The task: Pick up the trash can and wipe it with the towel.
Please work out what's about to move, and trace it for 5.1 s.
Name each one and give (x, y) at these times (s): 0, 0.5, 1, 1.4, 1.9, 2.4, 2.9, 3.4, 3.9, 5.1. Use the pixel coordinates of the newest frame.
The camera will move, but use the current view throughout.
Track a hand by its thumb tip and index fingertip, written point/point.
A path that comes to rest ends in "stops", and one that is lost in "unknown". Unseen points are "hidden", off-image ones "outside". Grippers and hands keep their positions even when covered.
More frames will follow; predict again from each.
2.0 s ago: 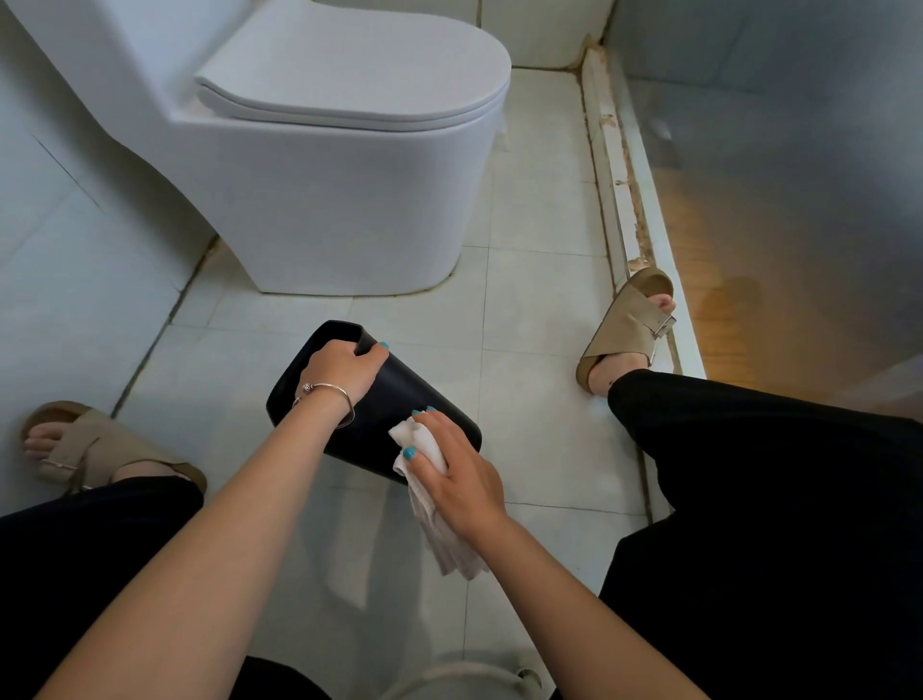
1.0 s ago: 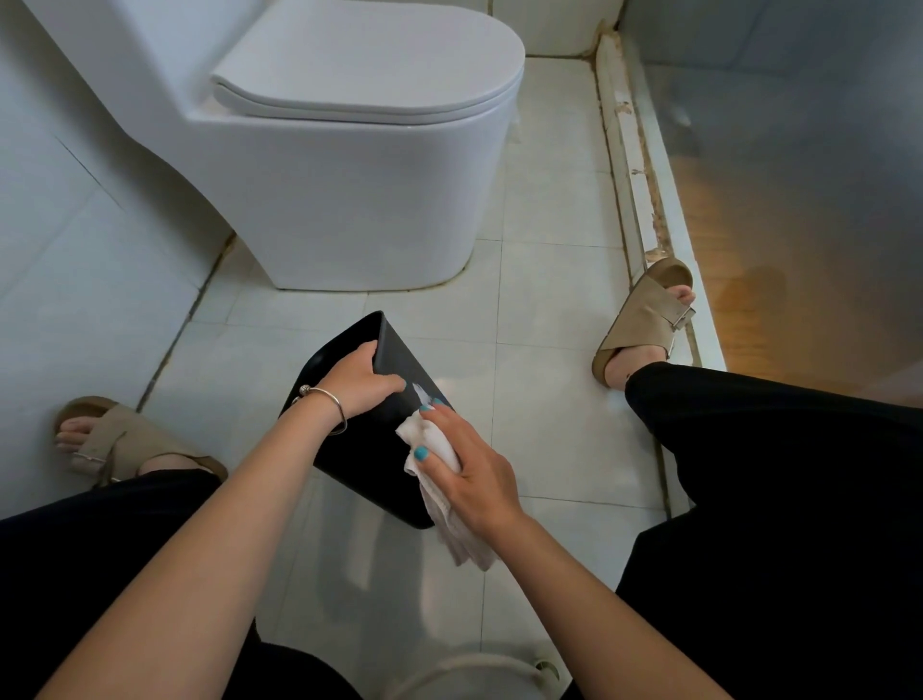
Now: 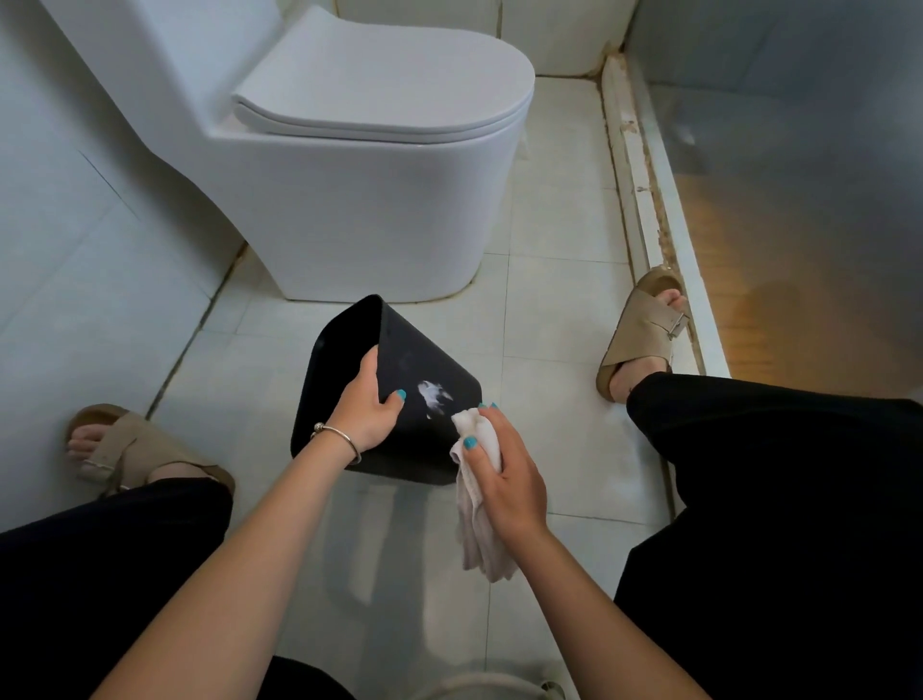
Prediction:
white towel: (479, 491) (456, 481) (456, 487) (454, 488) (450, 470) (443, 435) (478, 417) (448, 405) (456, 402) (448, 421)
left hand: (401, 392)/(379, 339) (405, 404)/(387, 354) (395, 378)/(371, 340) (390, 370)/(378, 339) (386, 373)/(372, 342) (382, 378)/(366, 344) (377, 377)/(361, 344) (382, 375)/(367, 342) (394, 376)/(375, 340) (398, 376)/(384, 338)
right hand: (471, 440)/(482, 406) (443, 435)/(456, 414) (434, 450)/(446, 421) (438, 443)/(442, 422) (435, 426)/(437, 409) (429, 390)/(430, 369) (476, 367)/(479, 362) (421, 401)/(450, 362) (448, 389)/(450, 357) (448, 394)/(453, 361)

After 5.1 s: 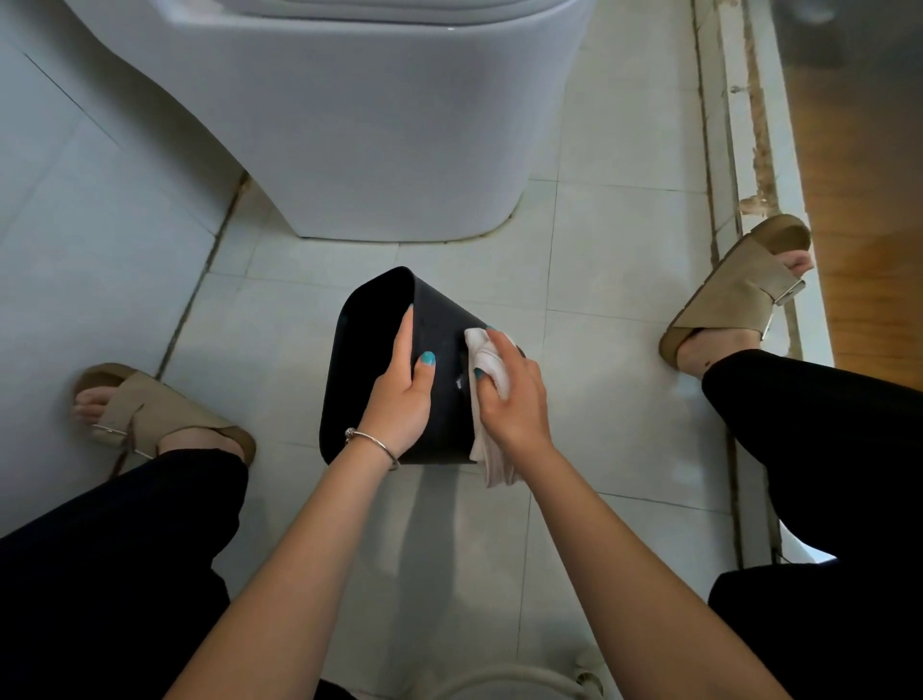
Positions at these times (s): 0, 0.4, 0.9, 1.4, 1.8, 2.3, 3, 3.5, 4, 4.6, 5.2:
white towel: (486, 401) (476, 407) (470, 407) (474, 407) (470, 401) (472, 389) (491, 405) (441, 409) (497, 417) (476, 407) (508, 415)
left hand: (428, 353)/(410, 304) (420, 354)/(402, 307) (424, 351)/(406, 304) (406, 351)/(392, 308) (414, 348)/(399, 305) (422, 344)/(409, 300) (403, 346)/(394, 308) (405, 338)/(400, 302) (402, 342)/(397, 304) (401, 338)/(394, 302) (410, 339)/(403, 302)
right hand: (487, 370)/(493, 328) (474, 378)/(473, 333) (468, 374)/(467, 328) (481, 376)/(485, 334) (455, 380)/(465, 331) (455, 364)/(455, 337) (488, 363)/(484, 342) (428, 372)/(421, 343) (507, 371)/(504, 351) (469, 377)/(466, 350) (515, 371)/(515, 353)

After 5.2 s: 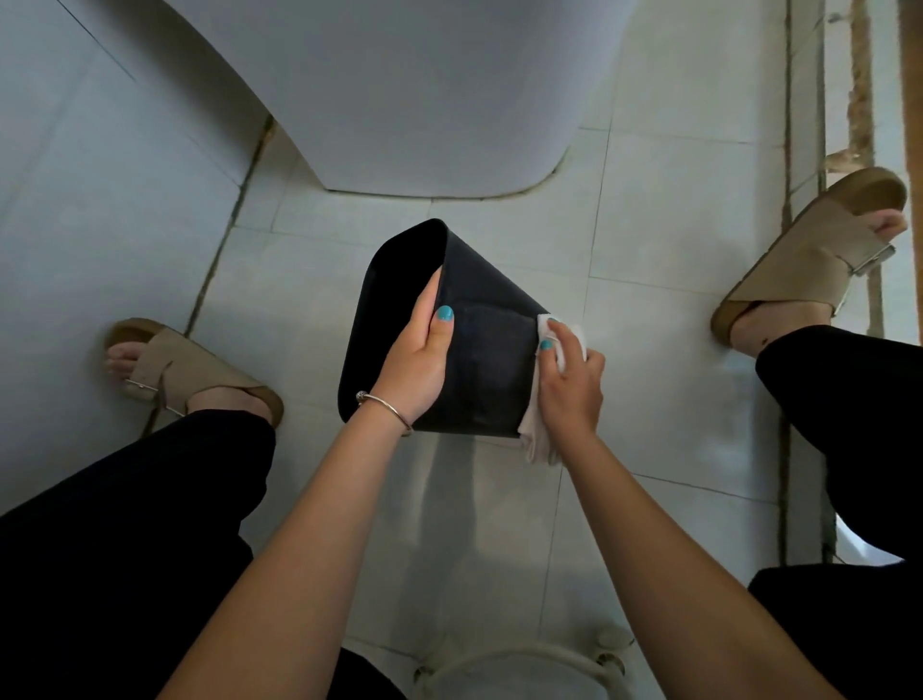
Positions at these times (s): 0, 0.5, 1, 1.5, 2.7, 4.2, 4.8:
white towel: (545, 390) (544, 384) (516, 357) (491, 330) (564, 354) (462, 363) (522, 381)
left hand: (447, 306)/(439, 264) (436, 305)/(429, 263) (430, 308)/(421, 267) (420, 310)/(411, 266) (462, 308)/(450, 258) (438, 292)/(458, 277) (443, 289)/(446, 266)
right hand: (555, 344)/(556, 324) (545, 343)/(547, 316) (514, 314)/(512, 287) (477, 287)/(474, 260) (564, 295)/(556, 286) (464, 316)/(459, 287) (527, 342)/(528, 319)

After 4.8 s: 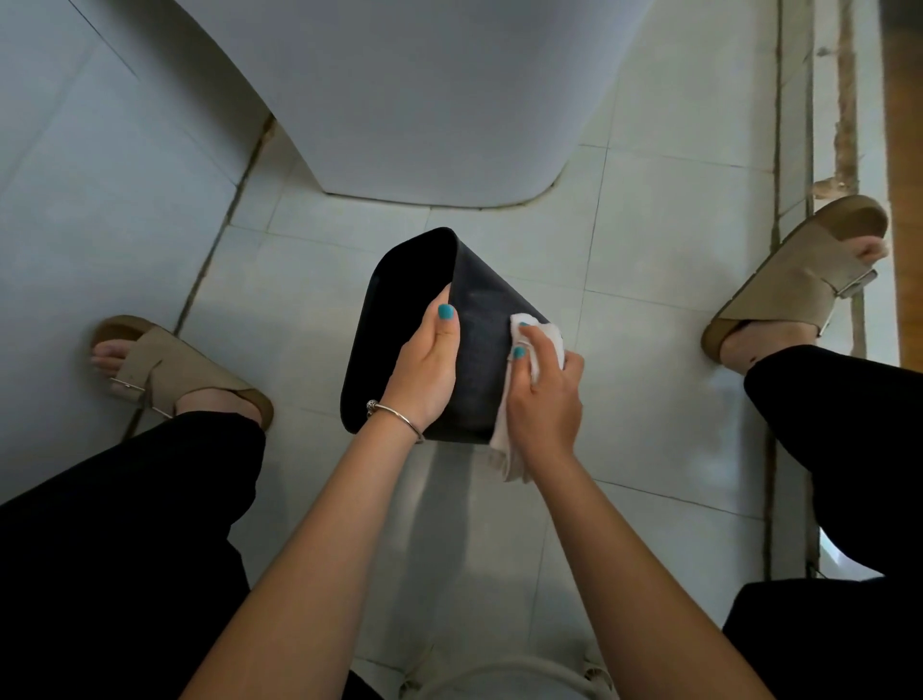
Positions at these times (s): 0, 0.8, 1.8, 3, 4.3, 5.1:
black plastic trash can: (450, 341) (448, 346) (449, 342) (451, 349) (474, 359) (467, 397)
white towel: (519, 393) (467, 379) (552, 397) (555, 367) (528, 478) (536, 515)
left hand: (445, 298)/(448, 276) (435, 312)/(460, 336) (451, 303)/(460, 356) (455, 318)/(452, 362) (457, 292)/(457, 310) (450, 303)/(425, 334)
right hand: (525, 354)/(527, 331) (465, 345)/(467, 311) (568, 346)/(567, 334) (554, 321)/(552, 303) (572, 420)/(572, 402) (570, 449)/(585, 422)

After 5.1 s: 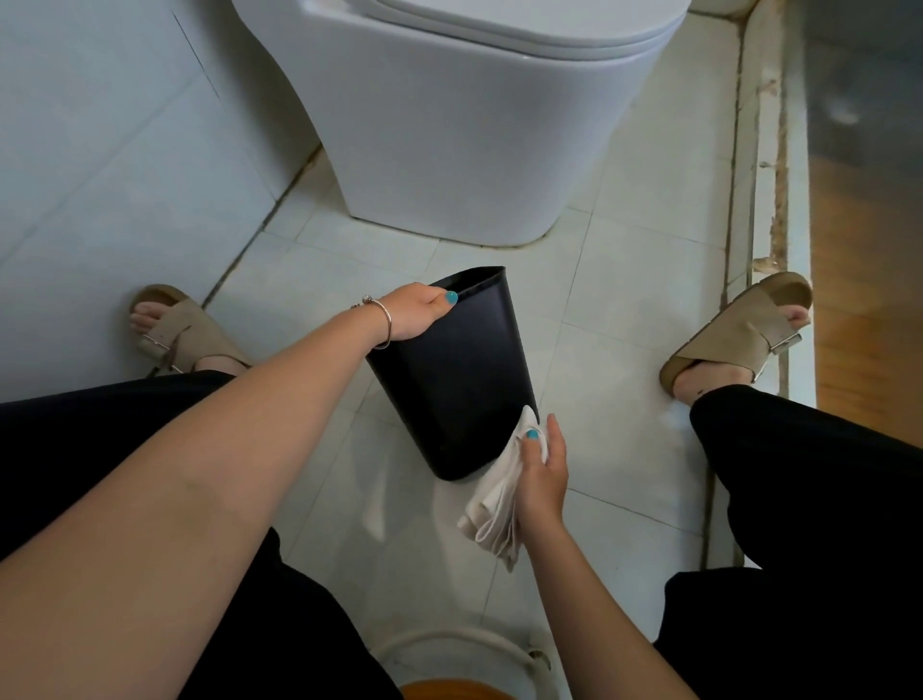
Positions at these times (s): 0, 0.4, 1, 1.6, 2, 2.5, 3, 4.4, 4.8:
black plastic trash can: (454, 372) (448, 374) (457, 366) (458, 352) (460, 354) (453, 352) (451, 355) (447, 350) (438, 352)
white towel: (500, 491) (505, 487) (520, 479) (506, 470) (508, 453) (490, 442) (509, 443) (497, 410) (517, 419)
left hand: (450, 295)/(428, 315) (423, 302)/(409, 335) (427, 319)/(416, 344) (446, 387)/(418, 292) (449, 384)/(428, 298) (444, 376)/(416, 292) (442, 372)/(403, 291) (443, 377)/(406, 296) (432, 381)/(396, 298)
right hand: (535, 434)/(550, 416) (544, 440)/(555, 427) (561, 437)/(569, 429) (551, 425)/(560, 413) (517, 421)/(532, 400) (506, 401)/(518, 381) (509, 417)/(538, 400) (502, 387)/(529, 360) (525, 394)/(557, 378)

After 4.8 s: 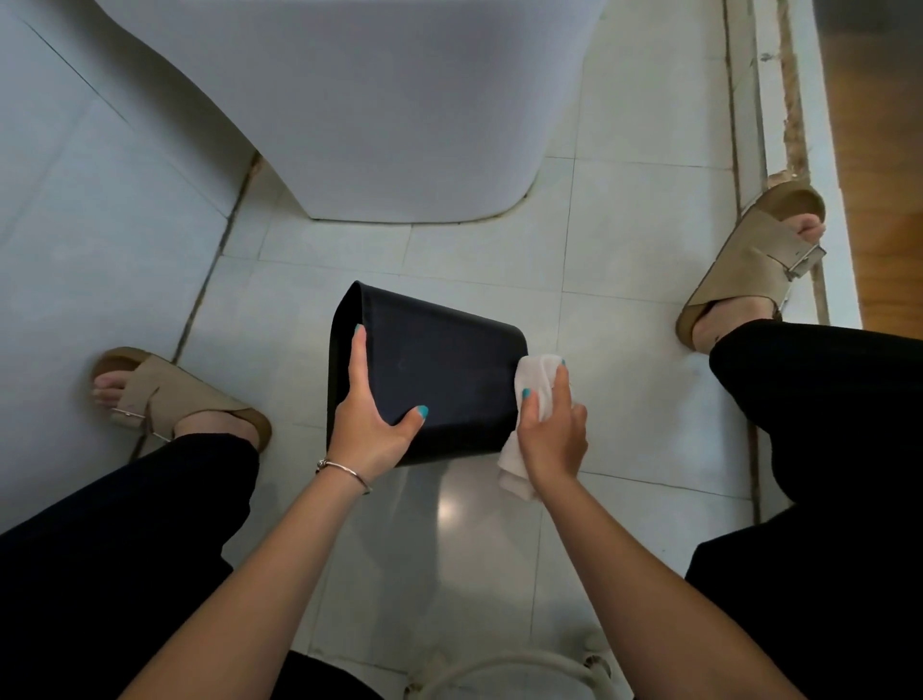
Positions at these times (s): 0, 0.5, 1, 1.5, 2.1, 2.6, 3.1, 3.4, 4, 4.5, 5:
white towel: (529, 419) (479, 405) (526, 396) (461, 352) (457, 358) (466, 446) (439, 339) (446, 330) (525, 348) (535, 378) (524, 403)
left hand: (425, 407)/(364, 323) (440, 395)/(383, 310) (433, 397)/(373, 309) (442, 397)/(384, 307) (456, 418)/(390, 312) (430, 429)/(395, 307) (435, 425)/(384, 309) (436, 424)/(394, 311) (439, 422)/(396, 307) (476, 390)/(434, 304) (487, 306)/(443, 273)
right hand: (533, 391)/(566, 365) (470, 381)/(502, 337) (525, 360)/(556, 333) (445, 311)/(479, 268) (432, 329)/(444, 271) (432, 414)/(442, 351) (416, 291)/(439, 242) (429, 282)/(456, 237) (521, 302)/(546, 277) (535, 336)/(569, 310) (529, 364)/(567, 337)

